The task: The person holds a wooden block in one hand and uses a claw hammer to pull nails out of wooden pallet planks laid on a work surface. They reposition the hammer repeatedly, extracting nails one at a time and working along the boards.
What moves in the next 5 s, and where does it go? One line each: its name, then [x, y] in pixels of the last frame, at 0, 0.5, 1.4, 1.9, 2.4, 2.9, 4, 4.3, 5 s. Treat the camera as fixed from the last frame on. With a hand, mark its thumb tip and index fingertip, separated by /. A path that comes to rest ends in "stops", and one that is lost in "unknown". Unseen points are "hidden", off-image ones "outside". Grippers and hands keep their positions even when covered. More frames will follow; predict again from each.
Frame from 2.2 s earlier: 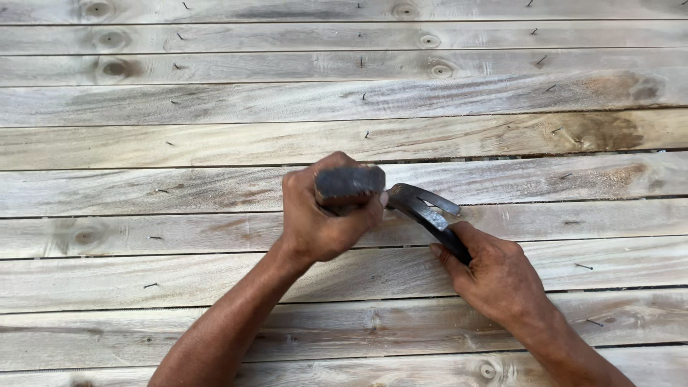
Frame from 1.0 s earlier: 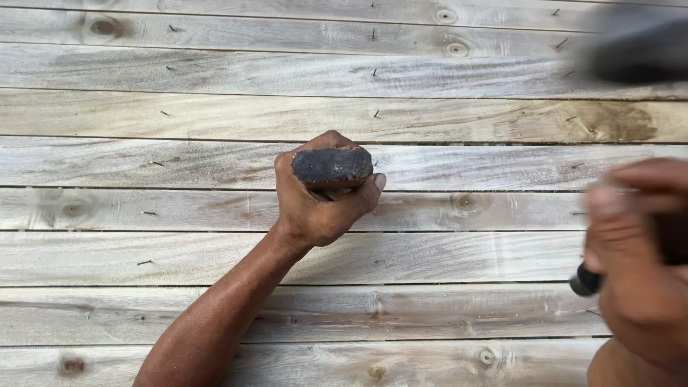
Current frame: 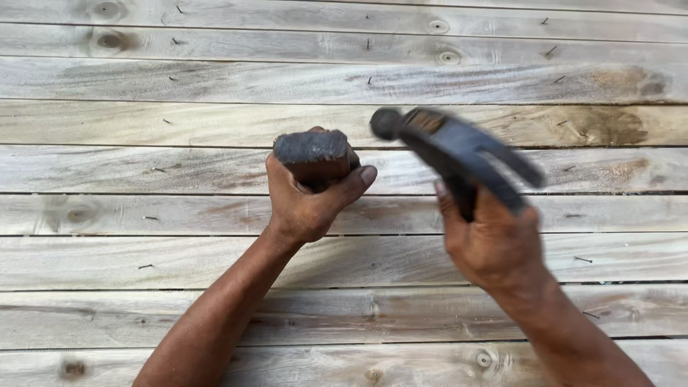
dark wooden wedge block: [318, 169] [272, 99] [347, 29] [358, 28] [359, 54] [361, 40] [360, 47] [363, 38] [341, 40]
claw hammer: [457, 177] [407, 199] [414, 197] [457, 152] [481, 23] [627, 21] [494, 30] [546, 98] [418, 139]
left hand: [370, 171]/[353, 174] [335, 105]/[318, 95] [378, 39]/[368, 49] [383, 43]/[371, 51] [387, 71]/[369, 66] [385, 61]/[367, 67] [383, 70]/[366, 72] [382, 63]/[370, 66] [372, 57]/[365, 57]
right hand: [434, 195]/[444, 174] [425, 223]/[435, 220] [424, 221]/[433, 210] [449, 183]/[464, 188] [463, 67]/[492, 73] [468, 18]/[497, 27] [479, 88]/[503, 87] [479, 135]/[488, 142] [427, 172]/[440, 169]

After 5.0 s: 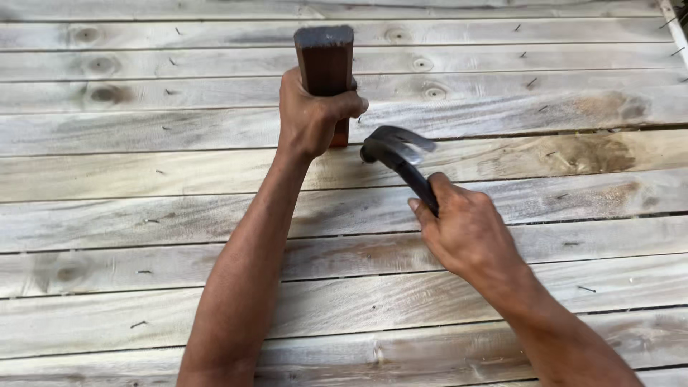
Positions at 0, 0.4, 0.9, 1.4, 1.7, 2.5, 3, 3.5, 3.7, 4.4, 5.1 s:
dark wooden wedge block: [329, 86] [326, 85] [314, 84] [310, 92] [309, 81] [336, 33] [331, 37] [332, 35] [321, 31] [325, 36] [313, 39]
claw hammer: [411, 174] [402, 171] [442, 142] [399, 176] [398, 176] [408, 165] outside [457, 15] [402, 112] [415, 103] [391, 131]
left hand: [360, 100]/[353, 100] [357, 98]/[350, 92] [345, 90]/[341, 89] [343, 99]/[333, 88] [339, 87]/[329, 78] [365, 46]/[355, 44] [362, 50]/[353, 48] [360, 46]/[352, 49] [351, 38]/[350, 38] [357, 41]/[354, 37] [342, 49]/[340, 40]
right hand: [422, 206]/[435, 202] [418, 202]/[431, 196] [432, 181]/[442, 166] [425, 205]/[429, 196] [421, 208]/[425, 200] [414, 196]/[423, 203] [416, 39]/[439, 52] [433, 68]/[450, 85] [412, 136]/[424, 138] [421, 139]/[434, 136] [420, 156]/[421, 153]

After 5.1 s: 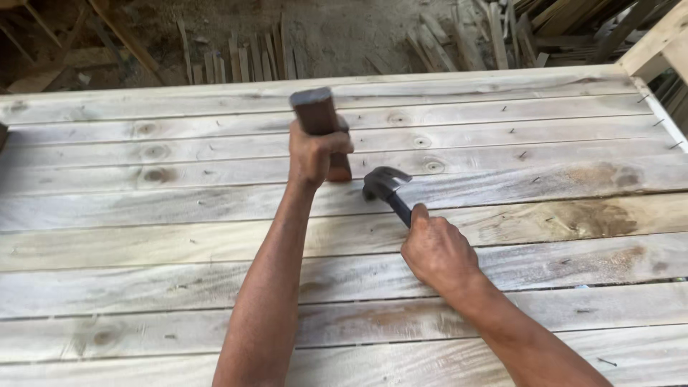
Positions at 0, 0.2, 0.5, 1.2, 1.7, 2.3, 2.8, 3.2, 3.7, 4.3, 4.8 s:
dark wooden wedge block: [325, 133] [324, 131] [321, 137] [330, 100] [315, 101] [320, 102] [305, 134] [249, 267] [273, 285] outside outside
claw hammer: [396, 202] [397, 202] [402, 202] [385, 158] [382, 165] [400, 154] [396, 186] [382, 331] [372, 292] outside outside
left hand: [349, 140]/[347, 133] [348, 137]/[346, 131] [348, 139]/[345, 132] [358, 96]/[354, 95] [343, 51]/[338, 78] [352, 51]/[345, 78] [329, 96]/[323, 116] [293, 249]/[285, 260] [315, 292]/[294, 288] outside outside
right hand: [423, 225]/[425, 221] [423, 236]/[425, 231] [415, 231]/[422, 231] [398, 183]/[409, 178] [403, 185]/[411, 170] [412, 180]/[420, 177] [416, 218]/[422, 210] [391, 355]/[408, 348] [384, 315]/[397, 303] outside outside

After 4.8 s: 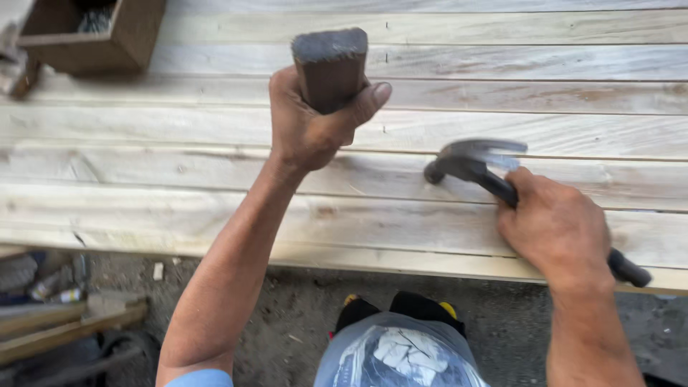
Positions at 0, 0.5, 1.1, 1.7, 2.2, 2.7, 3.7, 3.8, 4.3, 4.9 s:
dark wooden wedge block: [333, 84] [361, 34] [377, 36] [378, 32] [373, 30] [373, 23] [378, 22] [378, 23] [375, 24] [374, 30]
claw hammer: [495, 184] [496, 193] [593, 67] outside [464, 148] [486, 138] [505, 171] [554, 188] [455, 145] [525, 120]
left hand: [383, 87]/[365, 105] [405, 42]/[385, 56] [410, 52]/[389, 62] [409, 55]/[390, 62] [407, 37]/[392, 48] [407, 39]/[392, 51] [406, 41]/[391, 50] [406, 41]/[391, 51] [405, 44]/[390, 53] [403, 50]/[392, 58]
right hand: [507, 198]/[510, 190] [503, 202]/[510, 199] [537, 70]/[545, 77] [534, 1]/[544, 30] [480, 158]/[494, 157] [497, 155]/[498, 143] [480, 147]/[496, 119] [483, 135]/[499, 117] [482, 133]/[478, 126] [494, 142]/[500, 134]

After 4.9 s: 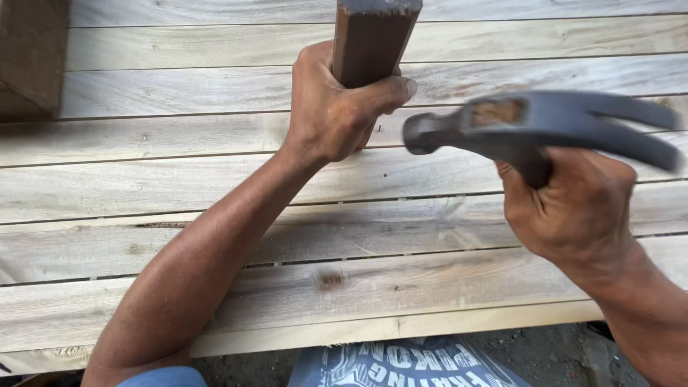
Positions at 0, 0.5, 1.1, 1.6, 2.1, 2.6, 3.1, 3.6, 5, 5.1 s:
dark wooden wedge block: [367, 62] [270, 89] [269, 29] [348, 32] [358, 9] [364, 10] [362, 10] [356, 11] outside outside
claw hammer: [527, 151] [444, 185] [465, 195] [477, 182] [562, 128] [559, 122] [595, 101] [438, 159] [436, 170] [436, 169]
left hand: [404, 87]/[389, 94] [310, 81]/[307, 68] [333, 56]/[325, 45] [387, 50]/[378, 54] [390, 27]/[378, 43] [394, 26]/[384, 38] [394, 28]/[381, 42] [389, 27]/[380, 41] outside/[373, 7] outside/[371, 6]
right hand: [496, 174]/[499, 162] [464, 203]/[463, 180] [466, 208]/[471, 193] [472, 196]/[476, 173] [530, 157]/[537, 137] [502, 131]/[495, 112] [492, 106]/[492, 98] [459, 169]/[464, 163] [446, 187]/[456, 176] [446, 187]/[455, 176]

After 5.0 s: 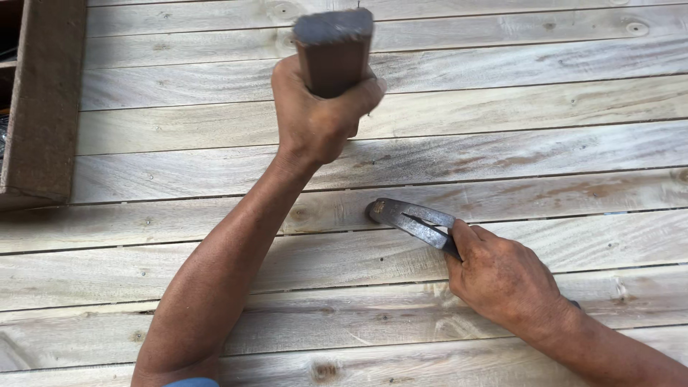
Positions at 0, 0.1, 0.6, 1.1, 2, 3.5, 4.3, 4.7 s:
dark wooden wedge block: [335, 68] [332, 66] [361, 60] [357, 63] [354, 51] [321, 29] [300, 286] [477, 380]
claw hammer: [439, 233] [439, 233] [638, 92] [560, 42] [485, 176] [440, 202] [443, 237] [598, 340]
left hand: [378, 86]/[367, 95] [376, 85]/[364, 95] [388, 88]/[370, 97] [387, 88]/[366, 98] [384, 64]/[374, 71] [370, 37]/[358, 34] [321, 317]/[318, 273] outside/[527, 367]
right hand: [449, 253]/[460, 241] [449, 253]/[459, 241] [518, 108]/[528, 132] [492, 51]/[520, 74] [472, 173]/[475, 171] [445, 230]/[466, 220] [454, 262]/[468, 244] [603, 359]/[610, 340]

